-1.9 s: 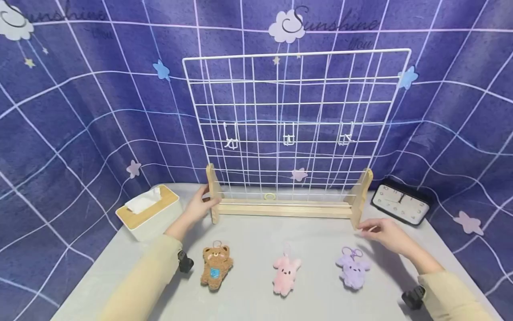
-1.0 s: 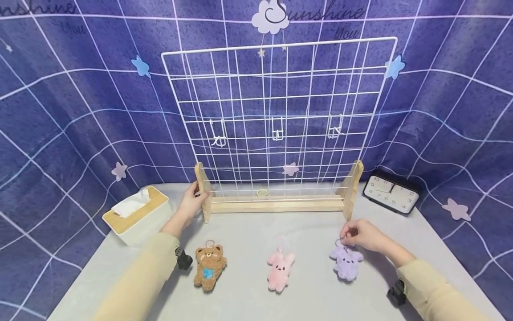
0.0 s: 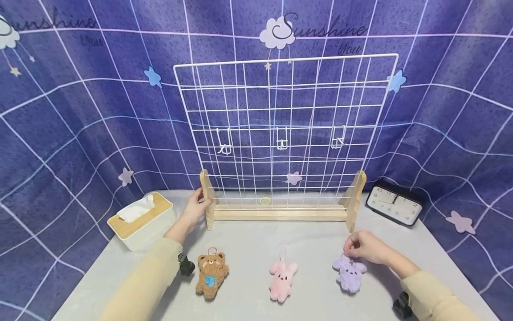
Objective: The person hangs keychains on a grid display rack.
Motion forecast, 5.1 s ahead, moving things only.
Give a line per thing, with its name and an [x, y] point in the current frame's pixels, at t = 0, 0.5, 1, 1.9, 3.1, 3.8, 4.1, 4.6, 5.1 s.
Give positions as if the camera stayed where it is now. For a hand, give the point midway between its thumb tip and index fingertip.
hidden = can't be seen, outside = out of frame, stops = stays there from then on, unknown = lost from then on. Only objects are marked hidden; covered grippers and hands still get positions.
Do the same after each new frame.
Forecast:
purple plush bunny keychain: [350, 274] [350, 274] [350, 274] [345, 236] [338, 181] [342, 176] [337, 172] [334, 170] [335, 168]
right hand: [340, 253] [343, 253] [343, 252] [345, 219] [343, 153] [345, 143] [342, 142] [339, 143] [337, 141]

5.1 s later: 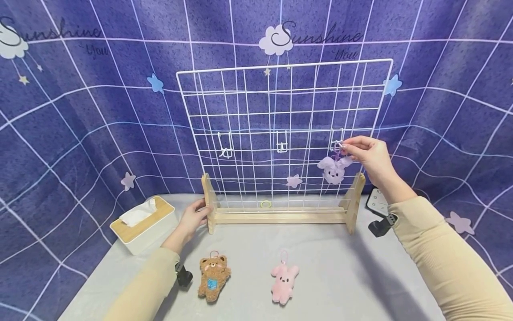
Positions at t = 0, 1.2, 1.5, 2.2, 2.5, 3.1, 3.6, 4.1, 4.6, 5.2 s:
right hand: [336, 144] [334, 174] [318, 190] [292, 234] [286, 245] [281, 248] [280, 250] [280, 251] [282, 248] [277, 246]

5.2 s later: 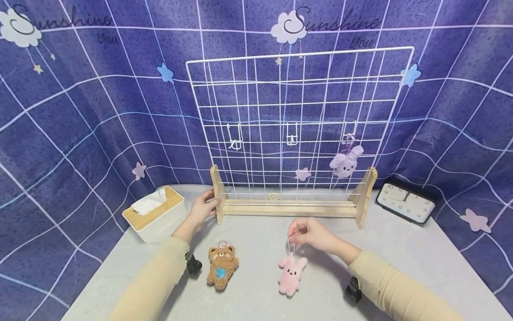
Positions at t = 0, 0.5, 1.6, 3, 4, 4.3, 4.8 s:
pink plush bunny keychain: [292, 275] [292, 269] [289, 229] [281, 197] [291, 172] stops
right hand: [285, 240] [285, 231] [282, 208] [276, 162] [286, 137] stops

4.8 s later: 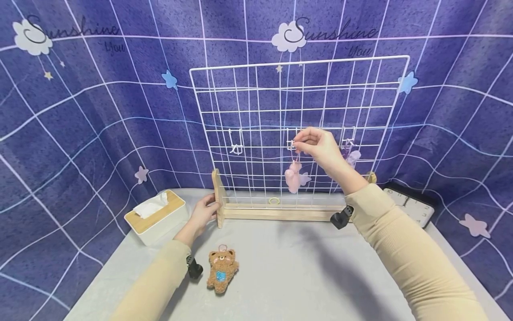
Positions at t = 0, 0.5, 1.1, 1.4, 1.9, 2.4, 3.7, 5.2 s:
right hand: [289, 143] [290, 144] [289, 143] [289, 143] [291, 145] [291, 155] [259, 215] [233, 243]

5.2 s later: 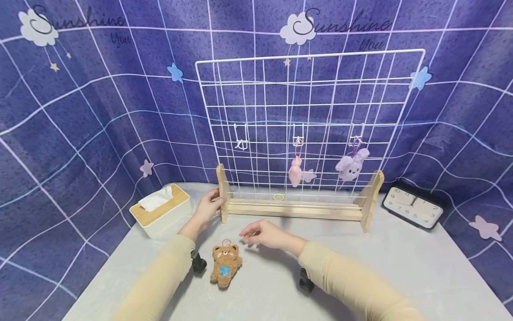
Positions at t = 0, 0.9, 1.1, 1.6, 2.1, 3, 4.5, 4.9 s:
brown plush bear keychain: [226, 265] [226, 265] [226, 265] [226, 265] [226, 266] [226, 265] [235, 241] [239, 225]
right hand: [237, 239] [227, 235] [227, 237] [225, 240] [224, 241] [226, 235] [226, 210] [227, 199]

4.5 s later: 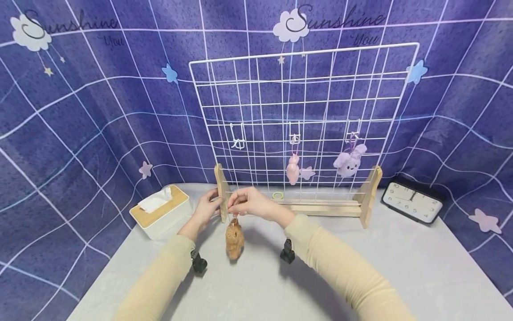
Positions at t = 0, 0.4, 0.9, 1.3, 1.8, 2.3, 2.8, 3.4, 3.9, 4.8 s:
brown plush bear keychain: [234, 240] [237, 224] [239, 208] [237, 194] [238, 183] [236, 175] stops
right hand: [224, 210] [225, 198] [227, 181] [227, 165] [227, 150] [227, 142] [229, 141] [233, 140] [234, 141] [230, 161]

